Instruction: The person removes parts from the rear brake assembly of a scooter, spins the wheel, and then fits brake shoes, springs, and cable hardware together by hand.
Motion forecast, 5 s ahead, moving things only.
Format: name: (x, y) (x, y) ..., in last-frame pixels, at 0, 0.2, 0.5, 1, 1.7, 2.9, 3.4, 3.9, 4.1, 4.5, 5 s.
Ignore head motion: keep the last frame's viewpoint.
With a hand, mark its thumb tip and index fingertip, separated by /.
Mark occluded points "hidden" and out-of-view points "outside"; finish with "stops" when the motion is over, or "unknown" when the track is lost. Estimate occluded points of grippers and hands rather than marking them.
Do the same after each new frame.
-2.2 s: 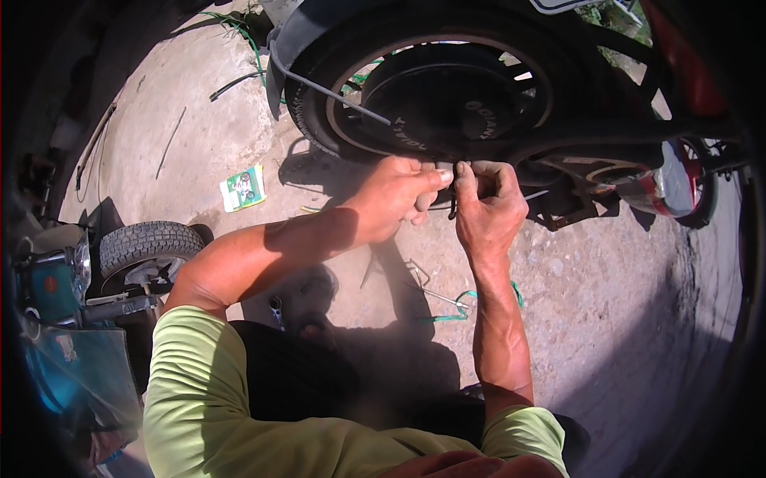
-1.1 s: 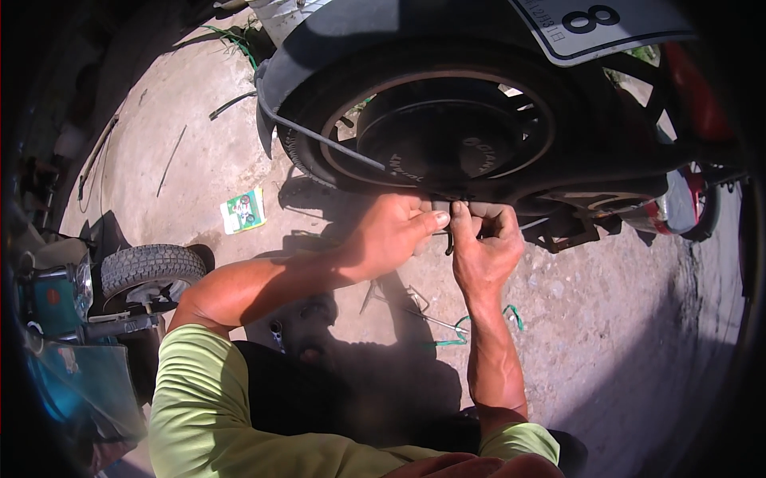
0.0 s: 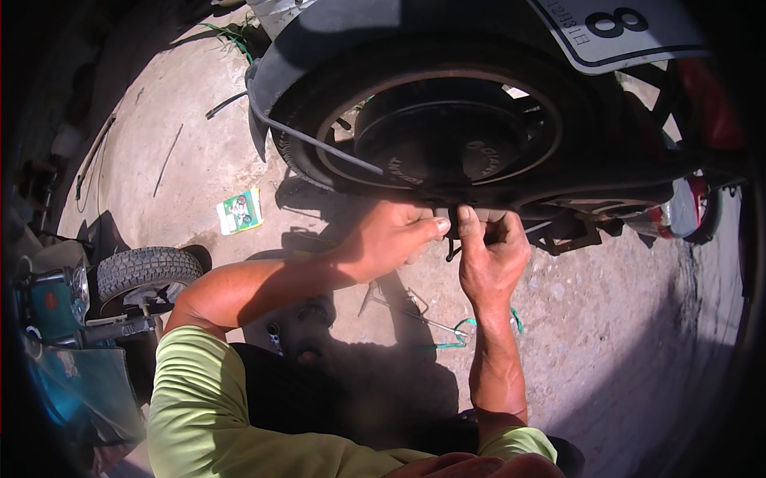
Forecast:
left hand: (446, 222)/(434, 242) (444, 227)/(432, 243) (447, 227)/(434, 242) (444, 225)/(445, 233) (446, 216)/(440, 234) (445, 215)/(437, 237) (444, 215)/(436, 238) (446, 211)/(439, 230) (441, 213)/(434, 230) (426, 225)/(416, 243) (390, 265)/(397, 268)
right hand: (465, 209)/(471, 222) (462, 211)/(473, 220) (464, 210)/(474, 220) (467, 209)/(472, 220) (468, 206)/(477, 221) (465, 203)/(479, 219) (470, 203)/(480, 217) (470, 197)/(484, 202) (465, 199)/(478, 209) stops

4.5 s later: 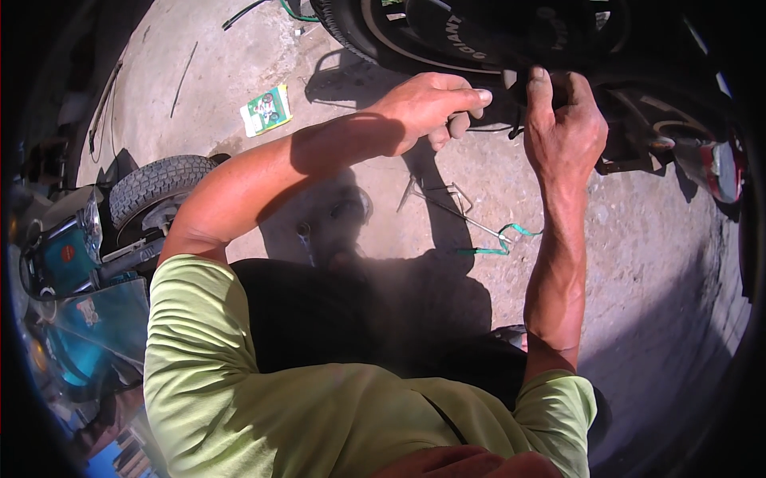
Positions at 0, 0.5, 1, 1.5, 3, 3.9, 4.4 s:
L-shaped metal hex key: (445, 191) (445, 191) (452, 188) (464, 182) (490, 173) (528, 131) (524, 108)
left hand: (488, 96)/(474, 117) (438, 150)/(445, 155) (443, 187)/(437, 179) (452, 175)/(449, 179) (495, 139)/(488, 150) (512, 43)/(479, 58) (489, 23)/(484, 45)
right hand: (534, 69)/(546, 82) (538, 72)/(550, 85) (547, 100)/(549, 118) (479, 191)/(489, 197) (497, 191)/(500, 192) (524, 148)/(520, 138) (520, 124)/(515, 121)

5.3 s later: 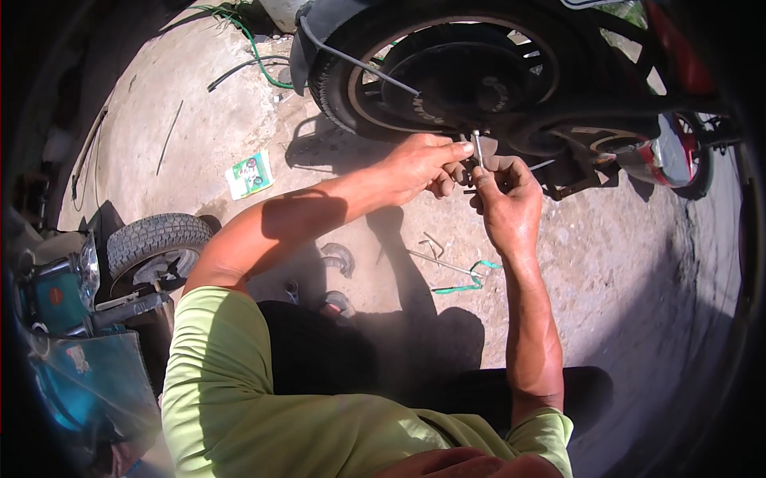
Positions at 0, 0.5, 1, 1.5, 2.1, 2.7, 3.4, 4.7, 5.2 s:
left hand: (465, 145)/(469, 165) (464, 142)/(464, 158) (472, 146)/(465, 159) (470, 141)/(468, 156) (469, 147)/(466, 164) (468, 151)/(460, 171) (438, 116)/(439, 123) (444, 136)/(446, 130) (448, 131)/(455, 125)
right hand: (479, 169)/(481, 169) (483, 171)/(490, 166) (492, 169)/(494, 167) (501, 160)/(501, 160) (482, 164)/(492, 161) (478, 165)/(487, 167) (474, 170)/(481, 171) (479, 178)/(488, 174) (482, 173)/(487, 172)

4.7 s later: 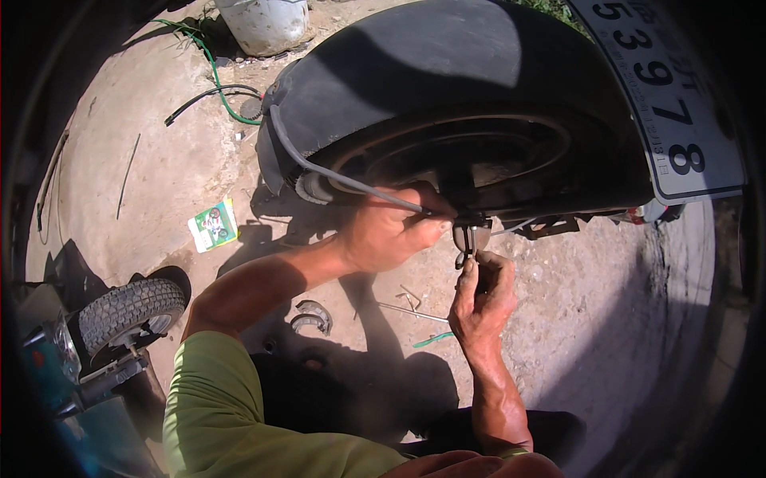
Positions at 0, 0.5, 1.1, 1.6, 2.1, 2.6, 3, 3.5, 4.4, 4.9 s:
left hand: (438, 229)/(440, 219) (444, 227)/(452, 216) (445, 215)/(447, 219) (444, 216)/(448, 219) (438, 232)/(448, 225) (438, 236)/(452, 225) (442, 227)/(452, 222) (479, 243)/(469, 260) (481, 231)/(470, 243) (476, 228)/(465, 241)
right hand: (469, 262)/(479, 257) (476, 265)/(480, 262) (475, 254)/(472, 257) (473, 257)/(475, 251) (469, 263)/(480, 251) (463, 266)/(477, 253) (479, 263)/(477, 254) (481, 249)/(472, 244) (492, 265)/(471, 277) (471, 275)/(476, 280)

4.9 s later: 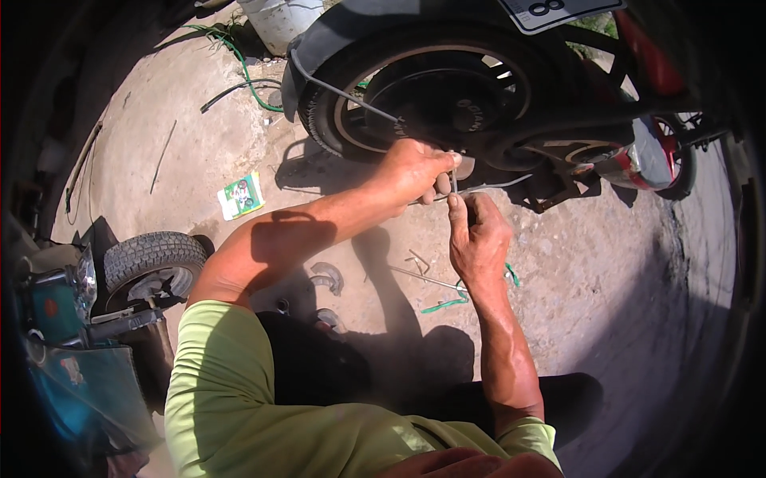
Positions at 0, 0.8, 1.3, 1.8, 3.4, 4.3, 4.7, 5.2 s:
right hand: (455, 197)/(464, 208) (470, 188)/(450, 198) (456, 193)/(460, 211) (451, 197)/(465, 203) (471, 193)/(452, 202) (454, 195)/(466, 199) (457, 192)/(468, 201) (455, 187)/(446, 206)

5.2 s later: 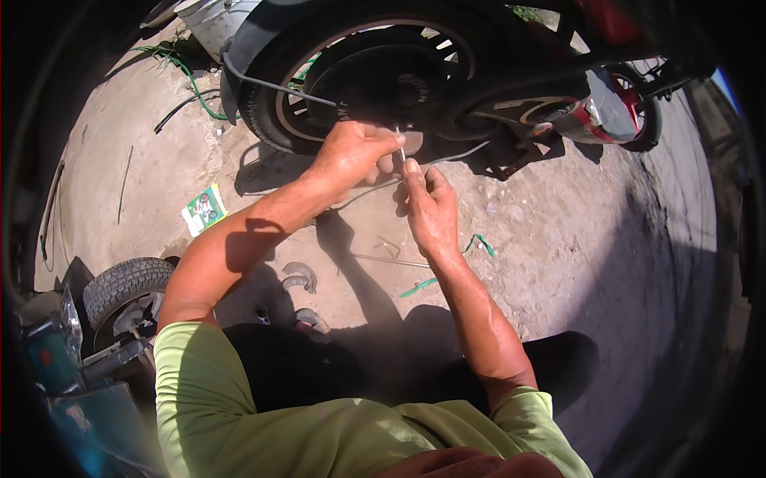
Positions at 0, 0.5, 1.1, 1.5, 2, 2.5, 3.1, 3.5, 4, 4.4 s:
left hand: (400, 138)/(398, 153) (401, 138)/(398, 152) (398, 138)/(396, 152) (399, 138)/(397, 151) (397, 138)/(397, 151) (401, 135)/(401, 149) (404, 136)/(399, 151) (404, 139)/(400, 152) (413, 153)/(406, 167) (418, 156)/(412, 170)
right hand: (405, 164)/(400, 184) (427, 164)/(401, 181) (398, 169)/(397, 194) (402, 169)/(417, 177) (408, 168)/(400, 185) (407, 162)/(389, 182) (427, 159)/(406, 181) (432, 159)/(407, 176) (423, 167)/(418, 188) (426, 169)/(421, 189)

